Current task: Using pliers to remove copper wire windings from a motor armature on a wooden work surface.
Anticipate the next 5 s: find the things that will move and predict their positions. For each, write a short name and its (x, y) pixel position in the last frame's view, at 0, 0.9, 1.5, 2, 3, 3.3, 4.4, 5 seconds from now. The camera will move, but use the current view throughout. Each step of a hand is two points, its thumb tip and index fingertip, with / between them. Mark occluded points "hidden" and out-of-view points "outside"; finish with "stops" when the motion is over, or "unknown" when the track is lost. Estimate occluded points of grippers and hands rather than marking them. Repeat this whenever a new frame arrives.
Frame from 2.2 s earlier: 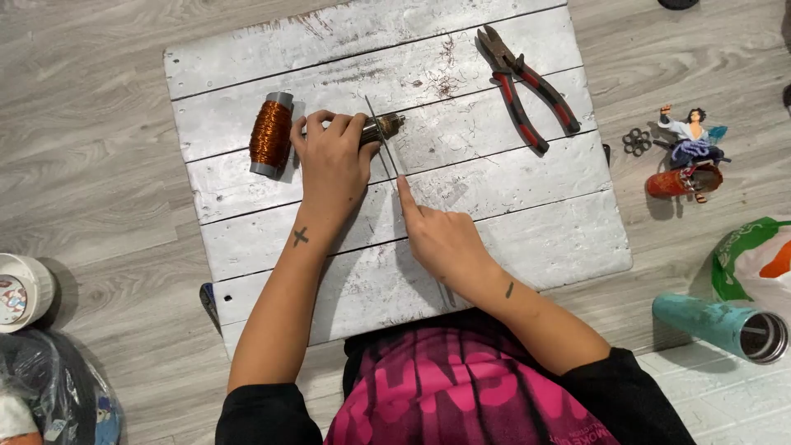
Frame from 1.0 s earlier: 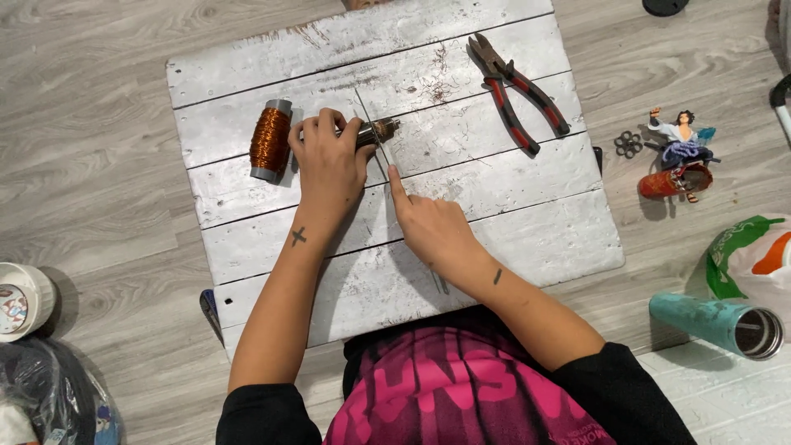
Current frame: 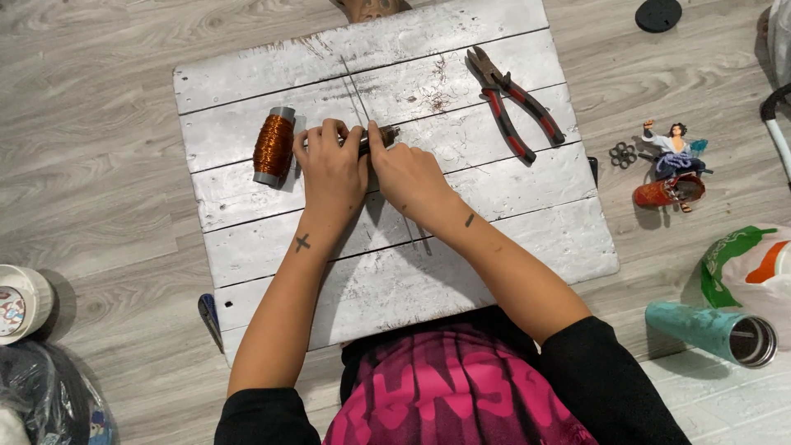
metal motor armature: (363, 142) (361, 137) (367, 142) (360, 141) (353, 144) (353, 143) (367, 156) (378, 161)
teal hacksaw blade: (370, 124) (416, 237) (395, 170) (398, 161) (396, 141) (399, 136) (378, 159) (391, 158)
left hand: (365, 156)/(358, 134) (368, 150)/(353, 132) (373, 150)/(361, 129) (370, 149)/(355, 125) (374, 150)/(365, 136) (380, 149)/(367, 140) (391, 160)/(387, 161) (394, 162)/(394, 175)
right hand: (393, 168)/(376, 126) (454, 275)/(424, 238) (409, 209)/(400, 174) (418, 194)/(406, 163) (414, 144)/(405, 131) (417, 137)/(412, 122) (402, 159)/(390, 149) (399, 161)/(400, 154)

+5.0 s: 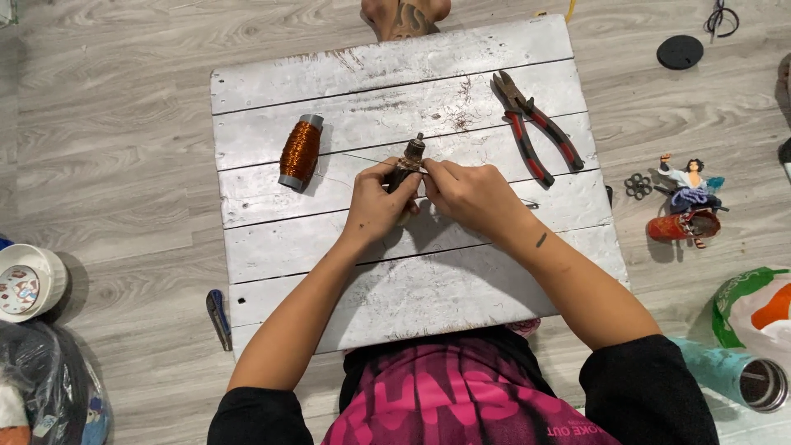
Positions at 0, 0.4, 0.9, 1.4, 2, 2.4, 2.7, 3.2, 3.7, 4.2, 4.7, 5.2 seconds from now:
metal motor armature: (404, 173) (407, 171) (406, 171) (392, 161) (382, 157) (388, 151) (384, 148) (373, 140) (375, 151) (385, 155) (385, 158) (386, 166)
teal hacksaw blade: (420, 171) (423, 173) (420, 171) (418, 161) (411, 191) (428, 184) stops
red and black cutting pliers: (526, 119) (526, 119) (526, 119) (526, 119) (526, 119) (523, 115) (528, 100) (495, 118) (435, 152) (439, 163) (439, 167) (434, 177)
left hand: (421, 175)/(418, 188) (424, 172)/(421, 194) (420, 170)/(418, 194) (402, 166)/(411, 174) (395, 165)/(391, 142) (397, 159)/(395, 134) (394, 156)/(393, 131) (382, 147)/(365, 115) (393, 159)/(367, 139) (399, 159)/(374, 144) (399, 163)/(385, 139) (396, 175)/(382, 165)
right hand: (425, 175)/(427, 168) (433, 179)/(435, 172) (436, 178)/(436, 171) (436, 161)/(434, 154) (436, 204)/(435, 186) (510, 149)/(538, 151) (540, 124)/(550, 128) (512, 162)/(518, 172) (453, 191)/(467, 194) (453, 195)/(467, 198) (452, 199)/(472, 202) (447, 209)/(460, 210)

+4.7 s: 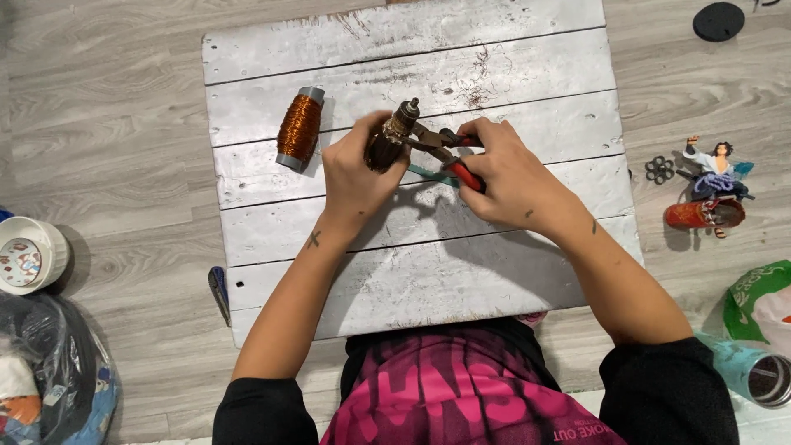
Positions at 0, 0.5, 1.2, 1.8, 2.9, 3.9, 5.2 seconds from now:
red and black cutting pliers: (449, 151) (443, 161) (440, 164) (439, 170) (447, 157) (450, 159) (461, 162)
left hand: (405, 146)/(390, 119) (402, 158)/(386, 147) (396, 170)/(385, 162) (397, 158)/(385, 148) (414, 151)/(409, 147) (408, 151)/(402, 145) (405, 156)/(401, 136)
right hand: (461, 186)/(483, 191) (455, 197)/(469, 198) (457, 191)/(464, 177) (449, 204)/(461, 193) (451, 185)/(467, 186) (460, 177)/(479, 178) (473, 185)/(480, 182)

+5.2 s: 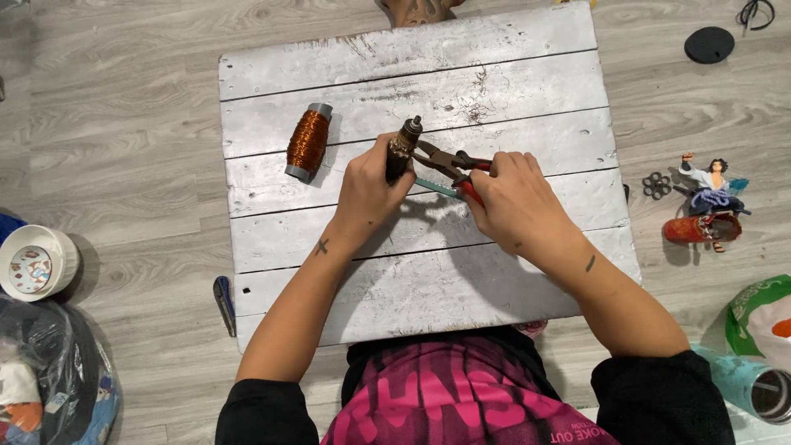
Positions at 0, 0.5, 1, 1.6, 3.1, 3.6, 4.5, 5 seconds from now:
red and black cutting pliers: (460, 171) (459, 170) (462, 173) (460, 182) (466, 173) (469, 175) (469, 167) (481, 156)
left hand: (408, 167)/(404, 147) (401, 169)/(397, 156) (411, 171)/(406, 159) (409, 179)/(403, 159) (406, 174)/(393, 149) (432, 186)/(430, 191) (434, 172)/(433, 170) (426, 162)/(422, 162)
right hand: (472, 194)/(479, 191) (466, 185)/(482, 182) (472, 198)/(475, 177) (467, 203)/(476, 193) (479, 194)/(488, 184) (480, 192)/(483, 178) (474, 192)/(468, 184) (495, 182)/(485, 120)

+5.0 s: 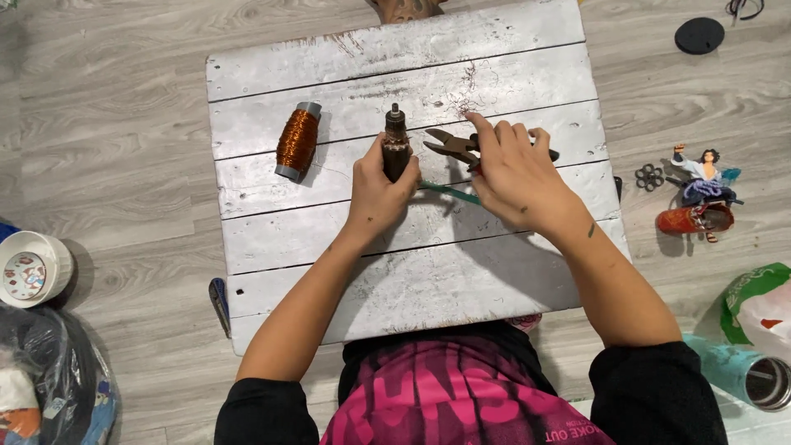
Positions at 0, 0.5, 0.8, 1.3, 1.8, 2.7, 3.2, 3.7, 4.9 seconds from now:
metal motor armature: (395, 151) (403, 154) (397, 153) (401, 153) (403, 158) (404, 158) (402, 159) (396, 156) (408, 160)
red and black cutting pliers: (471, 152) (459, 164) (450, 170) (448, 171) (458, 176) (456, 178) (452, 177) (449, 167) (455, 173)
left hand: (416, 159)/(411, 160) (419, 167)/(412, 159) (411, 162)/(406, 157) (409, 165)/(404, 163) (418, 173)/(415, 173) (428, 174)/(426, 172) (429, 169)/(426, 172) (414, 168)/(414, 167) (422, 177)/(411, 177)
right hand: (485, 178)/(474, 116) (476, 194)/(455, 116) (467, 197)/(443, 124) (462, 194)/(447, 137) (469, 199)/(439, 151) (461, 204)/(418, 163) (454, 205)/(414, 178) (468, 193)/(445, 112) (465, 199)/(452, 115)

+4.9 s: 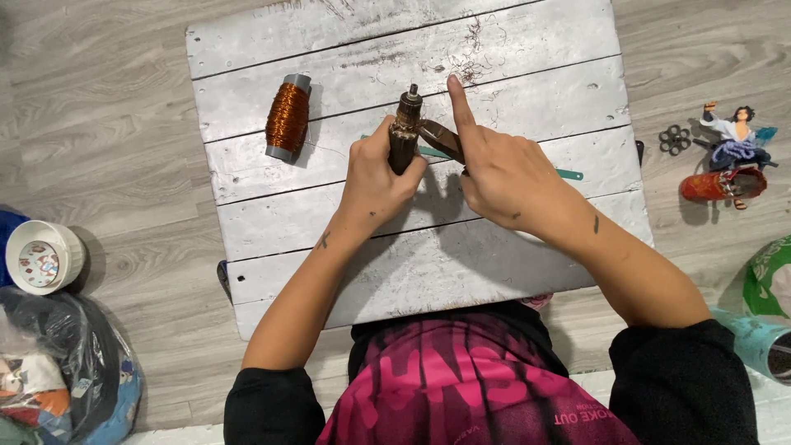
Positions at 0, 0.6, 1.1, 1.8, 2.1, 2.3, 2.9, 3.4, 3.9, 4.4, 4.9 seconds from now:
metal motor armature: (403, 136) (401, 140) (400, 141) (404, 133) (400, 133) (387, 129) (371, 98) (387, 129) (398, 129) stops
red and black cutting pliers: (455, 148) (462, 156) (461, 160) (462, 153) (456, 147) (455, 144) (485, 86) (443, 129) (453, 125) (454, 127) (446, 133)
left hand: (419, 155)/(407, 155) (427, 158)/(418, 157) (430, 159)/(427, 162) (433, 143)/(431, 145) (425, 139)/(422, 147) (422, 135)/(418, 140) (402, 97)/(399, 99) (402, 146)/(412, 132) (419, 150)/(417, 133) (417, 140)/(419, 125) (409, 142)/(418, 140)
right hand: (467, 176)/(450, 83) (467, 181)/(421, 98) (464, 191)/(418, 115) (464, 183)/(418, 144) (458, 176)/(432, 131) (462, 168)/(439, 146) (474, 104)/(481, 97) (475, 155)/(456, 94) (468, 140)/(462, 112) (465, 139)/(462, 111) (452, 149)/(450, 112)

